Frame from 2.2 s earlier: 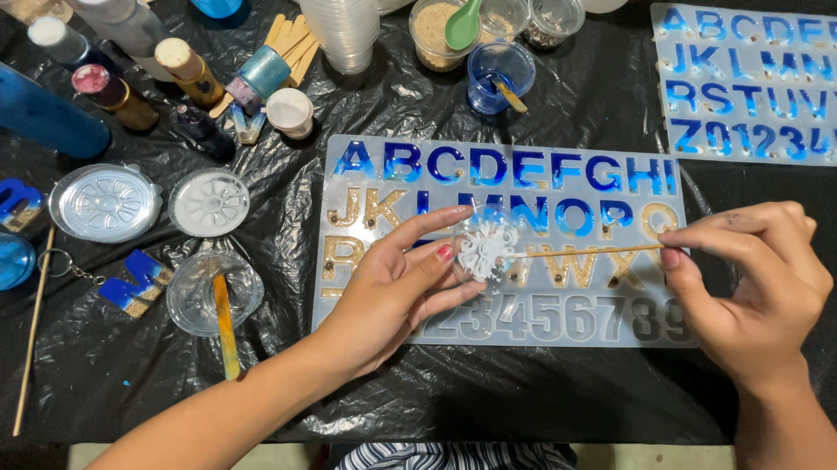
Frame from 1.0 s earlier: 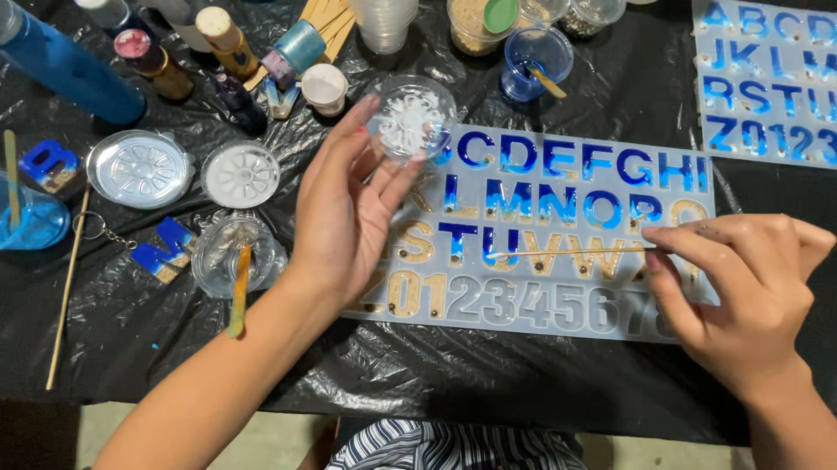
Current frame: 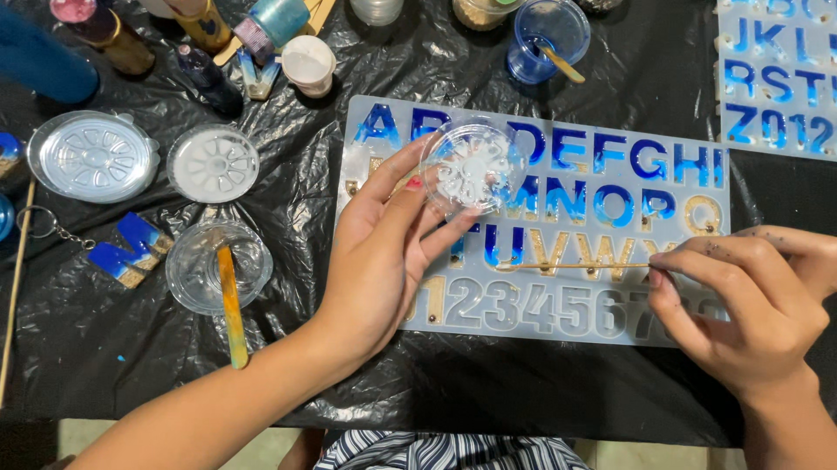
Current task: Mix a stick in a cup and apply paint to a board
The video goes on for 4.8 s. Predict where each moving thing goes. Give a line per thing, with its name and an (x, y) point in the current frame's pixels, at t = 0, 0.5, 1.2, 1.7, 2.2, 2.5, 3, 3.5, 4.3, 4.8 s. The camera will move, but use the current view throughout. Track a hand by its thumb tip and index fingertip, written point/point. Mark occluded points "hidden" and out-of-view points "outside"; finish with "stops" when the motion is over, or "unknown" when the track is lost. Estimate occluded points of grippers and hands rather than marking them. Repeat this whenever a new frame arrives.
clear plastic lid with white paint: (473, 166) (475, 168) (477, 170) (477, 171) (475, 168) (473, 168) (475, 167) (499, 193) (535, 239) (529, 226)
thin wooden stick with white tip: (592, 266) (592, 267) (592, 264) (594, 263) (595, 262) (600, 263) (635, 269) (655, 262) (631, 240) (620, 248)
left hand: (422, 183)/(430, 139) (424, 184)/(434, 140) (423, 187)/(436, 142) (426, 193)/(433, 141) (426, 193)/(434, 142) (427, 190)/(432, 139) (427, 190)/(435, 140) (457, 212)/(468, 157) (495, 239)/(517, 199) (488, 234)/(504, 193)
right hand: (658, 261)/(663, 260) (656, 258)/(661, 261) (655, 259)/(661, 259) (660, 259)/(663, 259) (658, 262)/(667, 256) (674, 266)/(682, 258) (721, 263)/(734, 260) (747, 263)/(755, 258) (708, 241)/(715, 244) (691, 248)/(693, 249)

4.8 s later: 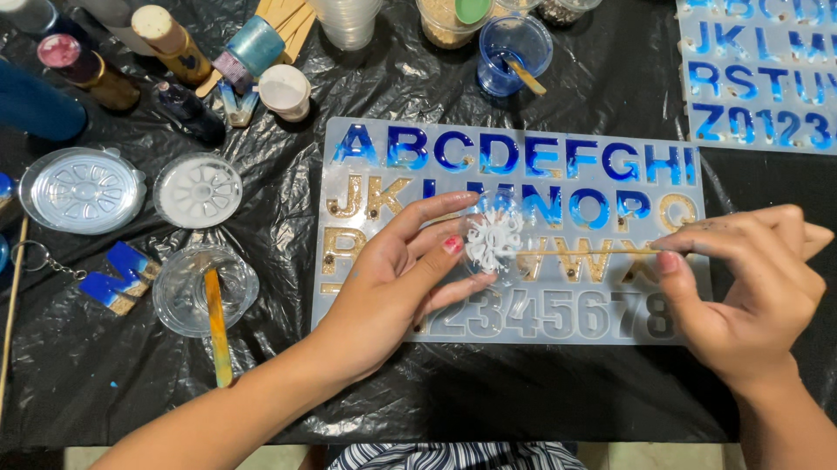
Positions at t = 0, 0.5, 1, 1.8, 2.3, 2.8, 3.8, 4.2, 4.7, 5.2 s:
clear plastic lid with white paint: (498, 235) (502, 242) (435, 188) (444, 196) stops
thin wooden stick with white tip: (595, 251) (591, 247) (598, 266) (582, 279) stops
left hand: (458, 245)/(474, 204) (460, 247)/(478, 205) (396, 198)/(401, 159) (406, 209)/(412, 168) stops
right hand: (661, 248)/(665, 248) (652, 244)/(656, 246) (682, 256)/(684, 256) (665, 268)/(665, 276) (661, 266)/(658, 274) stops

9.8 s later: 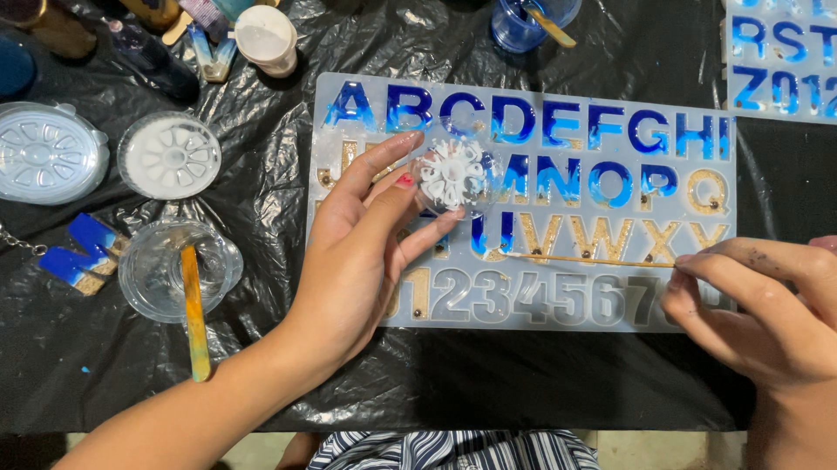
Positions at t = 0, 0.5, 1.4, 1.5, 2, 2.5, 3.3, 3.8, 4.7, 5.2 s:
clear plastic lid with white paint: (454, 171) (453, 172) (451, 171) (451, 171) (506, 216) (519, 230) (472, 185) (517, 226) (522, 231) (515, 220)
thin wooden stick with white tip: (599, 261) (602, 262) (618, 263) (619, 263) (646, 247) (631, 227) (626, 250) (630, 252) (610, 243) (627, 244)
left hand: (413, 186)/(417, 138) (412, 190)/(419, 138) (411, 188)/(418, 136) (409, 187)/(417, 138) (460, 222)/(482, 178) (468, 227)/(493, 185) (427, 194)/(439, 149) (467, 229)/(492, 189) (469, 229)/(497, 183) (466, 224)/(492, 181)
right hand: (688, 261)/(692, 261) (687, 266)/(694, 266) (706, 269)/(719, 261) (710, 271)/(720, 263) (760, 260)/(774, 260) (717, 240)/(723, 233) (725, 250)/(732, 246) (717, 256)/(726, 249) (684, 236)/(698, 241) (714, 232)/(723, 252)

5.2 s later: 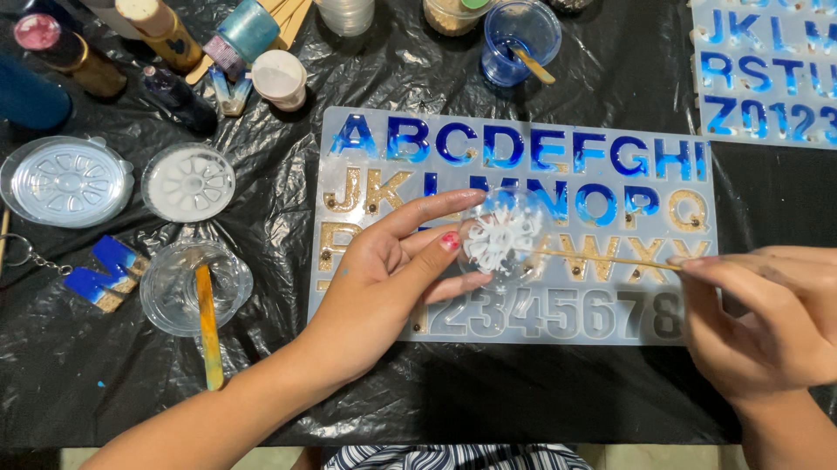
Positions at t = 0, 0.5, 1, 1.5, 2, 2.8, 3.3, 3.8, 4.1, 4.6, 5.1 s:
clear plastic lid with white paint: (504, 236) (494, 228) (484, 225) (448, 196) (450, 199) stops
thin wooden stick with white tip: (612, 258) (586, 247) (587, 252) (599, 263) (592, 266) (576, 264) (576, 264) (577, 264) (577, 265) (579, 266) (584, 267)
left hand: (458, 240)/(482, 201) (456, 241)/(467, 203) (451, 239)/(459, 197) (415, 210)/(419, 168) (417, 209)/(423, 170) stops
right hand: (691, 247)/(699, 265) (665, 242)/(661, 260) (658, 240)/(664, 257) (707, 241)/(689, 253) (696, 244)/(667, 259) (680, 242)/(649, 255) (677, 243)/(648, 256) (677, 241)/(649, 258) (679, 246)/(651, 258) (689, 247)/(653, 258) (701, 245)/(659, 261)

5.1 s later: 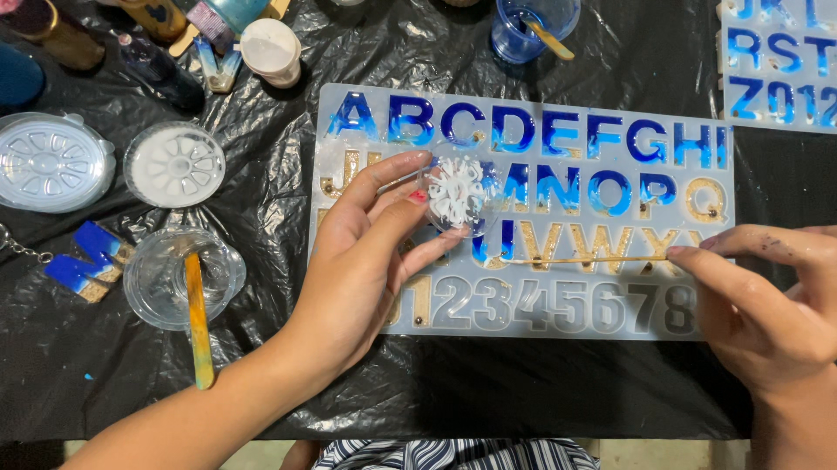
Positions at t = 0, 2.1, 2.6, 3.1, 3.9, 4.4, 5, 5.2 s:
clear plastic lid with white paint: (458, 191) (396, 129) (400, 128) (492, 261) (431, 287) (422, 254) (424, 244) (414, 233)
thin wooden stick with white tip: (595, 260) hidden hidden (823, 186) outside outside outside outside
left hand: (422, 202)/(430, 160) (344, 162)/(346, 119) (363, 166)/(362, 121) (406, 246)/(459, 178) (340, 251)/(444, 195) (332, 243)/(432, 174) (333, 229)/(434, 175) (329, 222)/(426, 166)
right hand: (723, 239)/(677, 255) outside unknown

